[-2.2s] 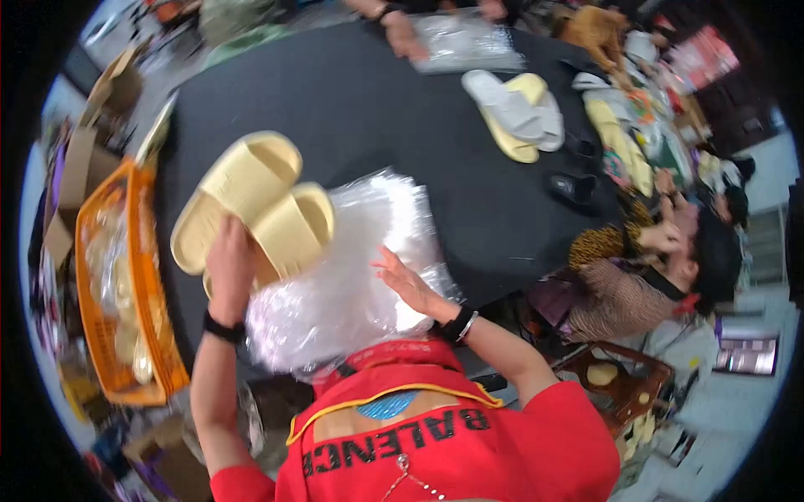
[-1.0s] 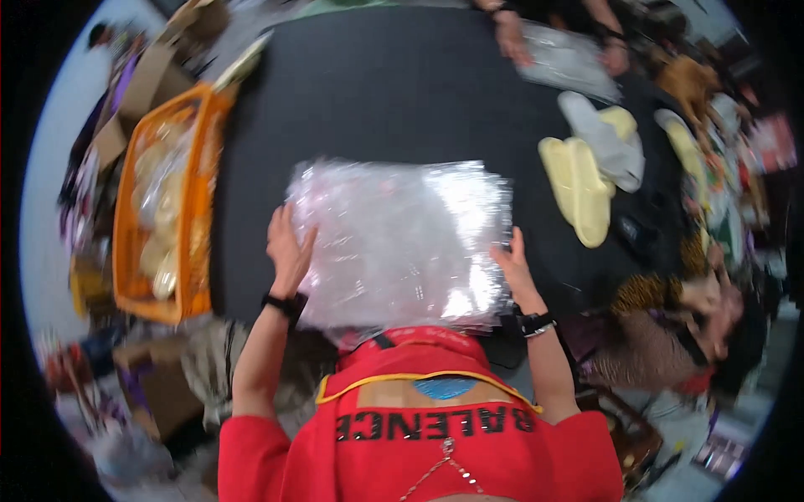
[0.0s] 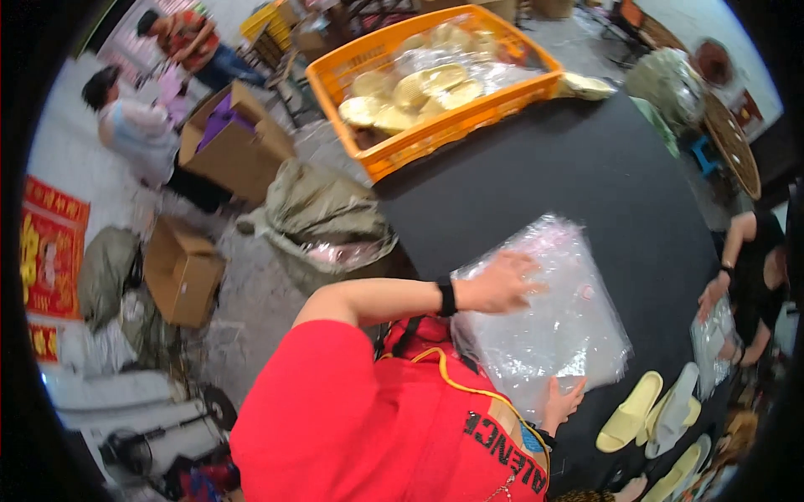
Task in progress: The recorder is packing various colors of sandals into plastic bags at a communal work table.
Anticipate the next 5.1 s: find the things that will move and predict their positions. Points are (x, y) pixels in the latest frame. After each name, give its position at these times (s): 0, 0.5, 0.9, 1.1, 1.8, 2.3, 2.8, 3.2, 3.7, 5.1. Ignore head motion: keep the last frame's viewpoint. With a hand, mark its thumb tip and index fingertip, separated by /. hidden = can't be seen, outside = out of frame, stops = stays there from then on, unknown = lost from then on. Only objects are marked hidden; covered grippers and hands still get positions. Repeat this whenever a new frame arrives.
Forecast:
pair of yellow ribbed sandals: (438, 89) (438, 89) (438, 89) (438, 89) (466, 108) (504, 24) (581, 200) (530, 348) (530, 343) (532, 304)
clear plastic bag: (442, 88) (442, 88) (442, 88) (442, 88) (470, 106) (513, 22) (602, 199) (544, 333) (540, 337) (534, 312)
left hand: (521, 306)/(545, 286) (507, 321)/(527, 305) (454, 60)/(460, 56) (437, 26)/(436, 27) (436, 86)/(428, 95) (453, 4)/(454, 12) (556, 102)/(558, 126) (536, 328)/(532, 331) (528, 296)/(538, 307) (529, 310)/(539, 307)
right hand: (550, 382)/(584, 379) (559, 386)/(595, 384) (497, 369)/(538, 351) (489, 363)/(532, 348) (484, 373)/(529, 359) (480, 361)/(522, 353) (494, 340)/(524, 324) (579, 395)/(586, 387) (541, 407)/(551, 399) (538, 386)/(542, 381)

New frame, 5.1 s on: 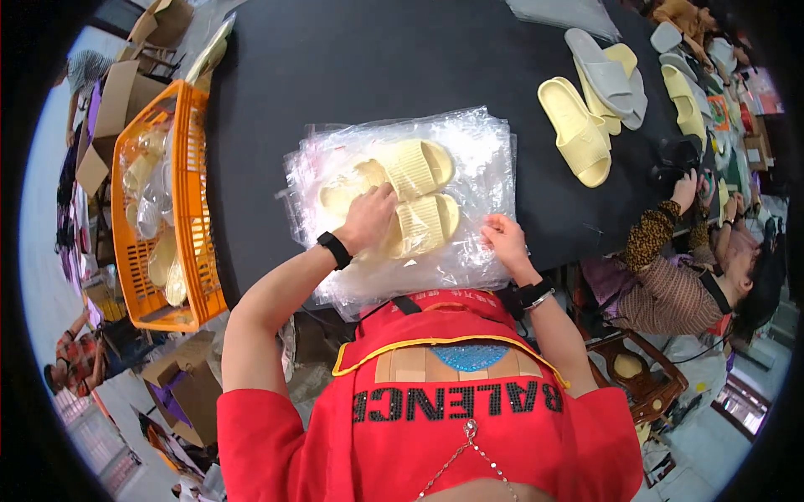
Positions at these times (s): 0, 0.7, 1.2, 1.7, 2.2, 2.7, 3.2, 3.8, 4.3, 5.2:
pair of yellow ribbed sandals: (393, 198) (263, 162) (326, 205) (444, 175) (431, 196) (327, 173) (303, 214) (500, 152) (638, 127) (638, 127)
clear plastic bag: (400, 203) (413, 210) (419, 206) (411, 210) (416, 210) (416, 210) (416, 210) (416, 210) (539, 231) (413, 208)
left hand: (389, 214)/(391, 202) (242, 192)/(240, 179) (324, 218)/(324, 207) (447, 186)/(450, 175) (433, 207)/(440, 191) (322, 194)/(321, 179) (303, 228)/(302, 220) (436, 211)/(456, 185) (398, 223)/(403, 199) (332, 214)/(291, 178)
right hand: (484, 229)/(483, 221) (491, 243)/(493, 234) (486, 241)/(486, 223) (497, 254)/(495, 248) (458, 269)/(463, 238) (452, 259)/(455, 207) (462, 240)/(467, 191) (552, 189)/(552, 166) (559, 185)/(571, 178) (405, 172)/(400, 169)

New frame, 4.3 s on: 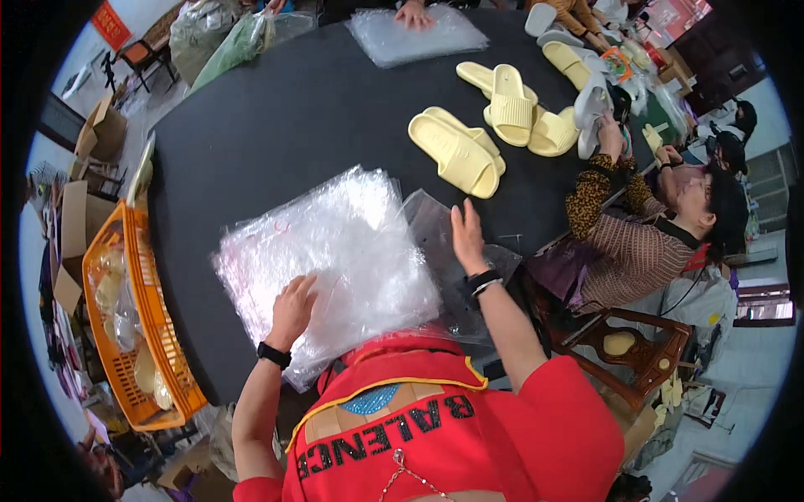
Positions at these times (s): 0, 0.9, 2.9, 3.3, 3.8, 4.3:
clear plastic bag: (455, 261) (327, 281) (301, 279) stops
pair of grey ribbed sandals: hidden hidden (140, 263) (147, 261) (107, 272) (129, 276)
clear plastic bag: hidden hidden (140, 262) (146, 258) (103, 268) (110, 267)
left hand: (315, 298)/(313, 276) (252, 305)/(217, 282) (151, 279)/(148, 274) (173, 274)/(149, 262) (115, 298)/(112, 296) (90, 341)/(94, 321)
right hand: (450, 212)/(465, 200) (302, 253)/(296, 251) (369, 291)/(377, 279) (381, 295)/(387, 285) (376, 292)/(382, 286) (342, 293)/(347, 282)

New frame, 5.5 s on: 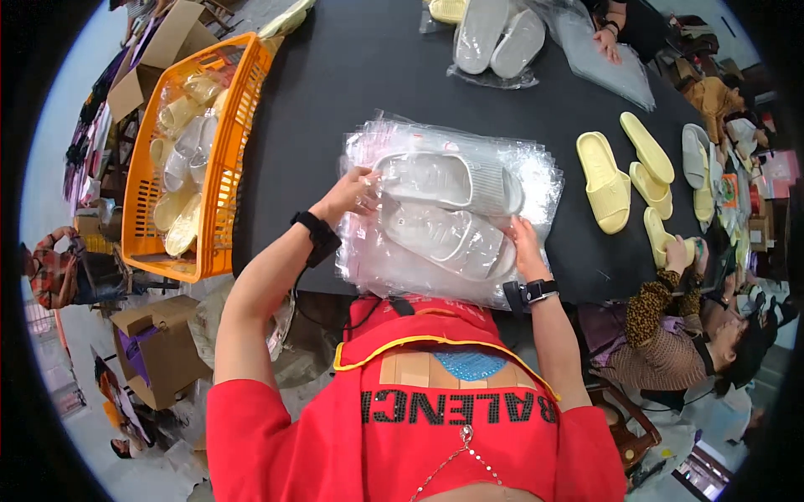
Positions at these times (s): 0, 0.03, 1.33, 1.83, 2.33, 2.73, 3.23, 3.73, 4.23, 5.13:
pair of grey ribbed sandals: (448, 213) (448, 213) (407, 216) (362, 205) (381, 120) (438, 170) (420, 195) (299, 152) (467, 197) (521, 210)
clear plastic bag: (440, 211) (439, 210) (440, 213) (445, 214) (458, 219) (449, 236) (455, 218) stops
left hand: (380, 191)/(378, 179) (384, 186)/(379, 177) (403, 221)/(415, 206) (352, 211)/(359, 194) (362, 137)/(360, 131) (445, 177)/(448, 170) (418, 202)/(429, 191) (289, 156)/(290, 151) (479, 202)/(485, 193) (471, 235)/(491, 194)
right hand: (511, 217)/(507, 217) (511, 216)/(507, 215) (516, 214)/(509, 219) (512, 256)/(522, 245) (515, 260)/(517, 250) (518, 258)/(518, 250) (448, 271)/(471, 228) (471, 261)/(489, 218) (461, 291)/(482, 258) (579, 249)/(584, 233)

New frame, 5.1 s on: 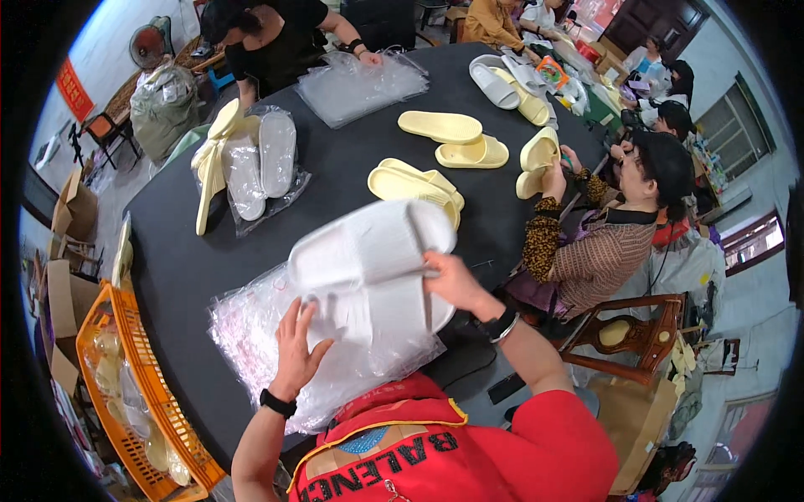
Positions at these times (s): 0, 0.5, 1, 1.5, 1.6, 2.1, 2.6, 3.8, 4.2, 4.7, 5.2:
pair of grey ribbed sandals: (373, 276) (440, 146) stops
clear plastic bag: (324, 345) (319, 324) (310, 334) (310, 334) (310, 334) (310, 334) (310, 334) hidden hidden hidden hidden
pair of grey ribbed sandals: (134, 402) (134, 402) (134, 402) (134, 402) (134, 402) (139, 387) (151, 408) (311, 323) (321, 307) (321, 334) (321, 333)
clear plastic bag: (134, 399) (134, 399) (134, 399) (134, 399) (134, 399) (139, 385) (150, 406) (303, 318) (312, 298) (319, 335) (325, 330)
left hand: (329, 344)/(313, 307) (325, 361)/(317, 337) (235, 383)/(223, 372) (117, 463)/(114, 457) (98, 446)/(95, 441) (145, 397)/(141, 401) (163, 421)/(160, 418) (266, 365)/(275, 353) (255, 322)/(253, 321) (249, 376)/(265, 362) (337, 345)/(325, 329)
right hand: (419, 280)/(415, 263) (378, 311)/(371, 281) (385, 341)/(366, 309) (386, 337)/(370, 305) (386, 333)/(370, 301) (367, 354)/(357, 326) (371, 354)/(362, 333) (361, 295)/(339, 304) (373, 297)/(376, 279) (370, 273)/(370, 268) (351, 283)/(352, 282)

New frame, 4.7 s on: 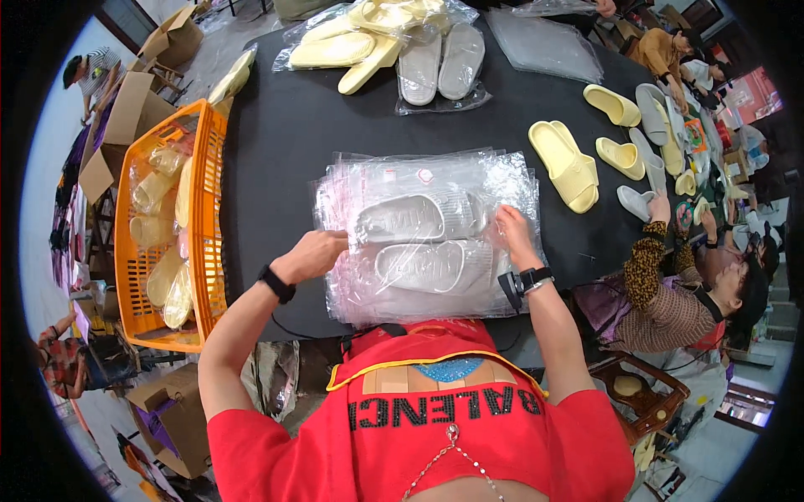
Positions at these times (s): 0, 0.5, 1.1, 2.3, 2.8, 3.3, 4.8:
pair of grey ribbed sandals: (425, 242) (417, 241) (413, 234) (372, 226) (380, 232) (443, 226) (338, 183)
clear plastic bag: (421, 242) (422, 240) (427, 235) (416, 231) (421, 241) (443, 233) (440, 240)
left hand: (338, 249)/(363, 242) (436, 260)/(429, 239) (416, 244)/(421, 223) (368, 230)/(386, 219) (374, 245)/(385, 236) (443, 242)/(450, 226) (320, 203)/(319, 180)
right hand: (498, 211)/(497, 206) (470, 210)/(470, 210) (490, 232)/(493, 220) (467, 215)/(461, 201) (458, 288)/(462, 253) (421, 294)/(412, 273) (495, 247)/(495, 236)

